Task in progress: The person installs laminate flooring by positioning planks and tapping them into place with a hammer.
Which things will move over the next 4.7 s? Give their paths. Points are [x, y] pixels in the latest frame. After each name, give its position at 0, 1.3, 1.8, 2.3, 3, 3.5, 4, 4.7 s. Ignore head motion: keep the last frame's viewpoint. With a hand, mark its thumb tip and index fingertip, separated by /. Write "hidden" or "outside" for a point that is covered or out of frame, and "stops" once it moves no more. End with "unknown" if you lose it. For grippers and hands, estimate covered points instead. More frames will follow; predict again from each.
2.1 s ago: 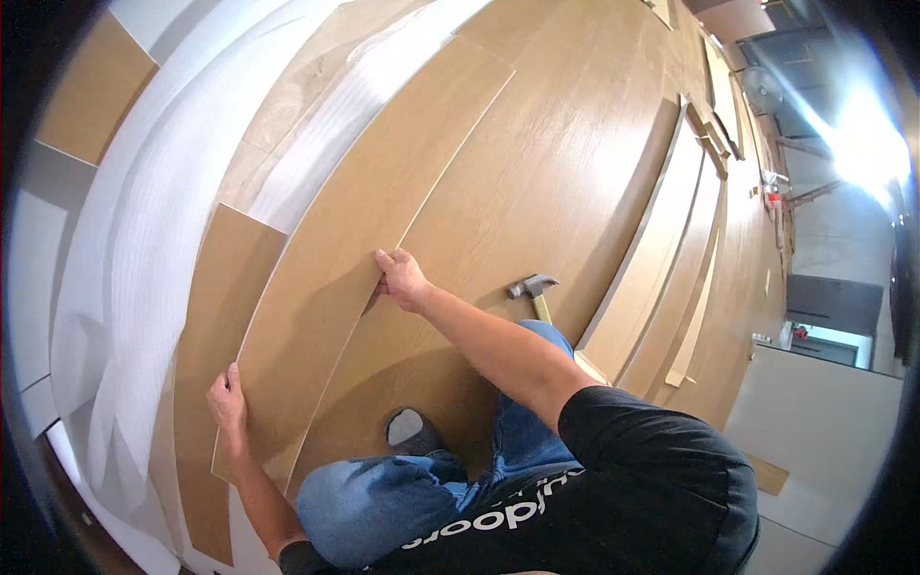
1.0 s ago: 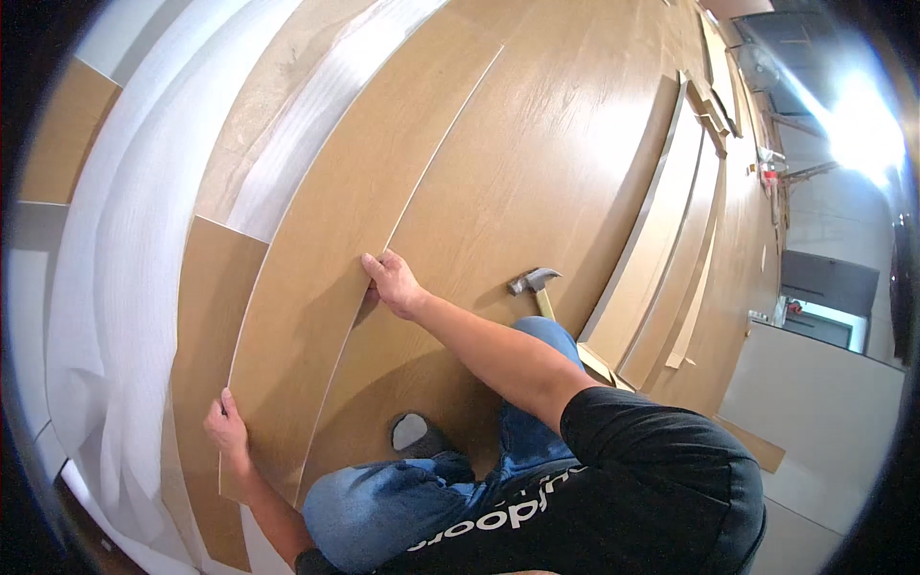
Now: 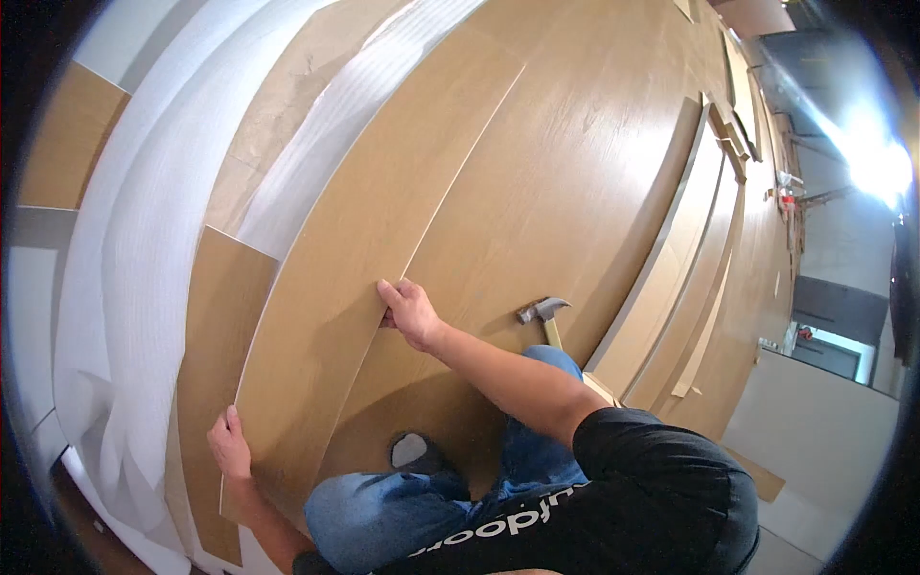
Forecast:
long wood-look laminate plank: [345, 259] [336, 277] [331, 292] [327, 306] [322, 297] [330, 299] stops
claw hammer with yellow handle: [549, 322] [549, 322] [549, 322] [549, 322] [549, 322] [549, 322] [561, 318] [563, 304]
loose long laminate plank: [213, 352] [213, 352] [213, 352] [213, 352] [213, 352] [208, 411] [212, 404] [200, 396]
left hand: [231, 407]/[235, 419] [239, 386]/[237, 395] [240, 379]/[236, 368] [240, 378]/[247, 377] [243, 370]/[244, 367] [235, 373]/[219, 375] [241, 392]/[208, 368] [237, 378]/[191, 343]
right hand: [382, 280]/[379, 293] [378, 285]/[395, 299] [384, 271]/[398, 281] [383, 274]/[398, 286] [387, 272]/[401, 282] [562, 314]/[576, 311] [566, 314]/[555, 326] [560, 315]/[554, 309]

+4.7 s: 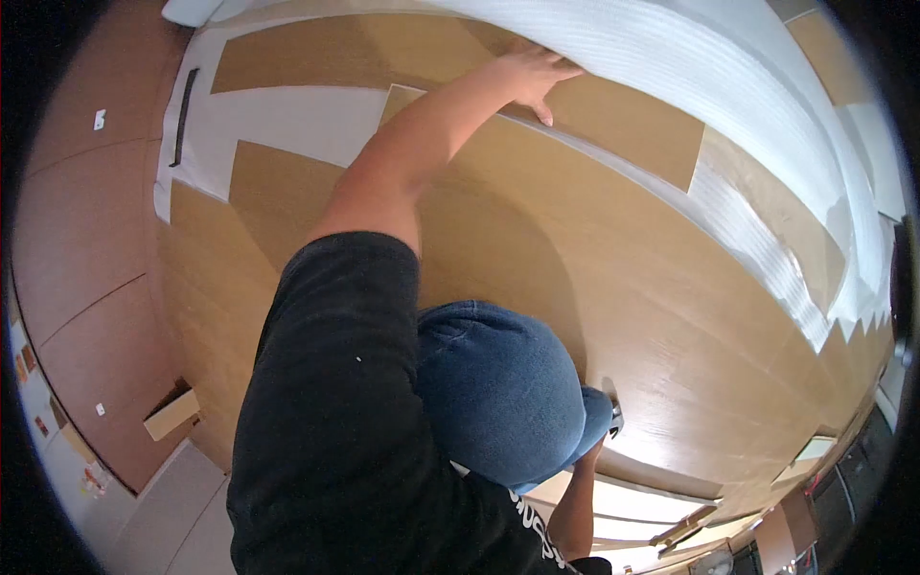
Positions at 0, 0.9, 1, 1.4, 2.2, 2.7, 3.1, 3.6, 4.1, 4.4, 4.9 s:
claw hammer with yellow handle: [614, 424] [607, 429] [612, 433] [720, 361] hidden hidden hidden hidden hidden hidden [720, 389]
loose long laminate plank: [482, 55] [501, 70] stops
left hand: [546, 119]/[584, 69] [434, 54]/[427, 36] [528, 133]/[530, 101] [602, 232]/[620, 194] [597, 227]/[632, 186] [599, 225]/[635, 186] [599, 226]/[636, 187] [591, 219]/[630, 181] [595, 220]/[636, 184] [598, 223]/[635, 185] [600, 230]/[632, 188]
right hand: [595, 420]/[592, 413] [597, 429]/[590, 420] [593, 431]/[599, 432] [718, 384]/[734, 371] [800, 288]/[797, 277] [806, 293]/[802, 287] [810, 309]/[807, 308] [816, 303]/[813, 303] [817, 314]/[815, 313] [815, 320]/[812, 316] [702, 396]/[714, 395]

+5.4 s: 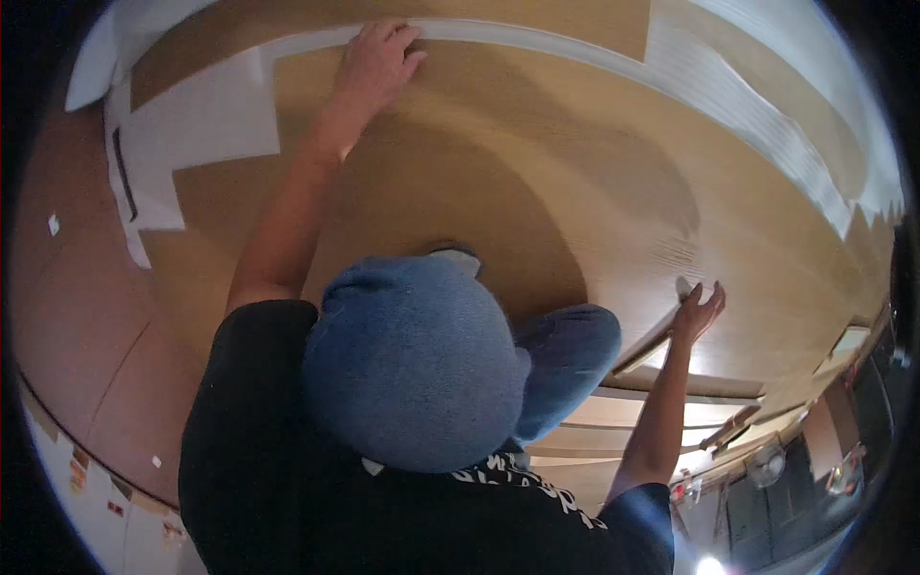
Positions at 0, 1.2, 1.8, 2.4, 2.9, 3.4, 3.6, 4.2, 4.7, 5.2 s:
left hand: [427, 55]/[423, 32] [337, 67]/[333, 44] [686, 170]/[709, 155] [807, 209]/[808, 193] [809, 206]/[812, 188] [815, 201]/[817, 185] [814, 211]/[815, 192] [787, 228]/[806, 218] [764, 206]/[777, 199] [760, 207]/[773, 203]
right hand: [699, 284]/[718, 283] [635, 118]/[650, 95] [746, 318]/[749, 330] [732, 310]/[739, 321] [733, 305]/[739, 317] [734, 305]/[741, 318] [732, 310]/[742, 323] [730, 314]/[742, 325] [731, 317]/[744, 328] [833, 241]/[844, 256]

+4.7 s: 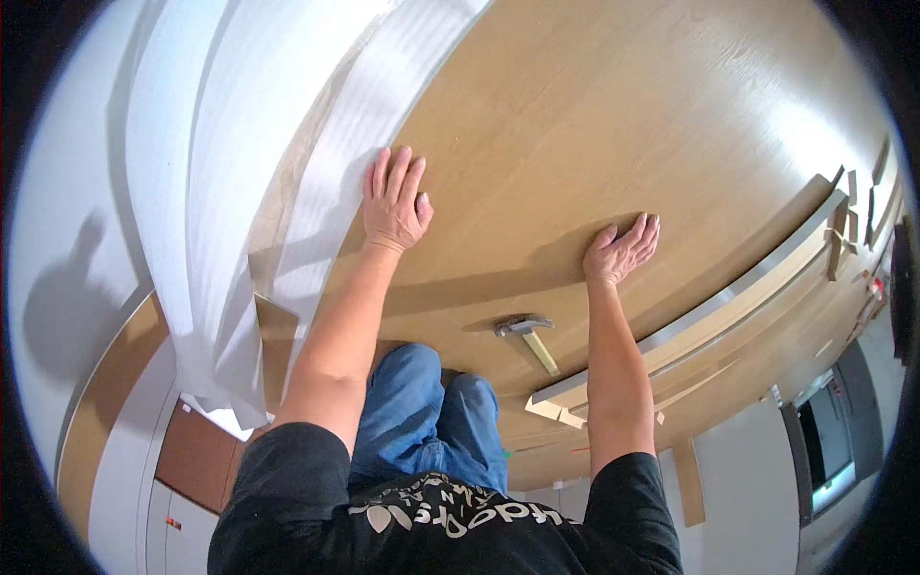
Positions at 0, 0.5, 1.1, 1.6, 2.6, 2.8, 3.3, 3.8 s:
left hand: [422, 195]/[419, 159] [428, 193]/[429, 161] [418, 194]/[423, 167] [422, 187]/[427, 161] [386, 540]/[382, 552] outside outside [444, 529]/[455, 535]
right hand: [612, 226]/[646, 213] [491, 33]/outside [512, 171]/[522, 131] [547, 273]/[549, 248] [550, 448]/[565, 443] [519, 470]/[532, 468] [479, 433]/[485, 430] [525, 428]/[526, 426]

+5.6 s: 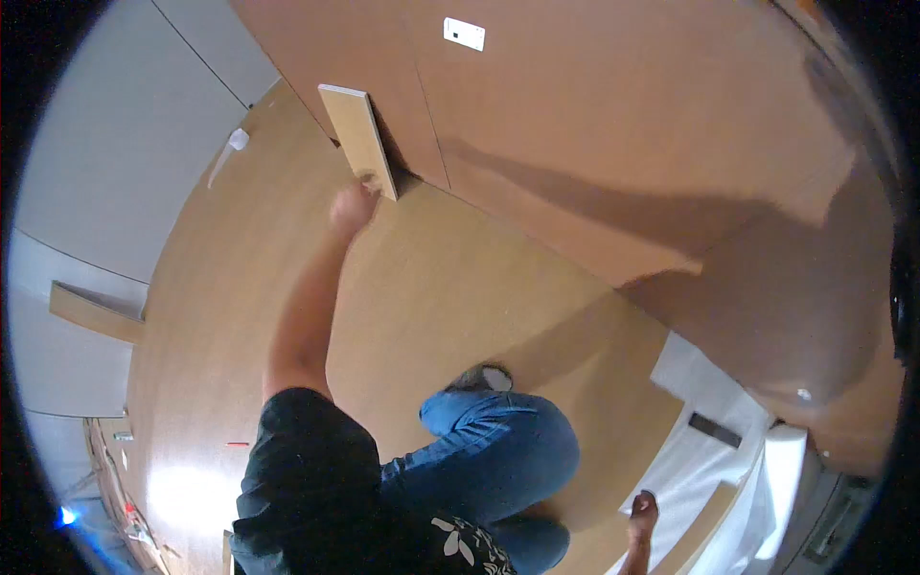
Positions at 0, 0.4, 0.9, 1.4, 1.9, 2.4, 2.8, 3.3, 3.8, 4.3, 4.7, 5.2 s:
short laminate offcut: [358, 138] [405, 90] [414, 132] [491, 222] [643, 387] [672, 403] [670, 386] [674, 371] stops
left hand: [379, 192]/[368, 178] [396, 88]/[379, 83] [391, 125]/[389, 101] [460, 149]/[465, 149] [678, 301]/[668, 304] [585, 301]/[585, 295] [509, 300]/[506, 295] [625, 356]/[641, 347] [593, 400]/[587, 394] unknown
right hand: [641, 497]/[640, 493] [644, 472]/[642, 468] [614, 478]/[611, 472] [553, 422]/[564, 415] [636, 462]/[638, 464] [623, 449]/[638, 458] [641, 430]/[638, 438] [648, 458]/[633, 464] outside outside [143, 414]/[156, 406] [108, 319]/[121, 320]

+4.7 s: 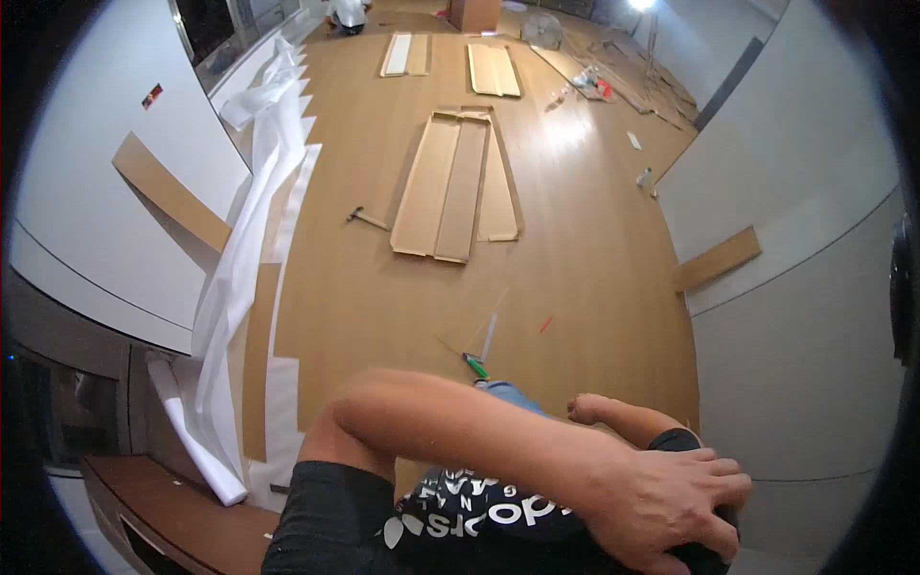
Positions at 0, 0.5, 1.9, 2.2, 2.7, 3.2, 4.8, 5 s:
medium-length laminate offcut: [717, 260] [717, 260] [717, 260] [722, 259] [710, 258] [713, 292] [488, 557] [458, 558]
left hand: outside/[723, 547] [809, 457]/[821, 459] [743, 238]/[748, 237] [751, 241]/[756, 246] [737, 242]/[737, 241] [736, 283]/[738, 284] outside outside
right hand: [568, 409]/[569, 405] [615, 429]/[611, 427] [715, 360]/[712, 363] [723, 329]/[719, 332] [649, 238]/[643, 237] [634, 273]/[628, 273] [477, 405]/[475, 399] [473, 409]/[477, 402]

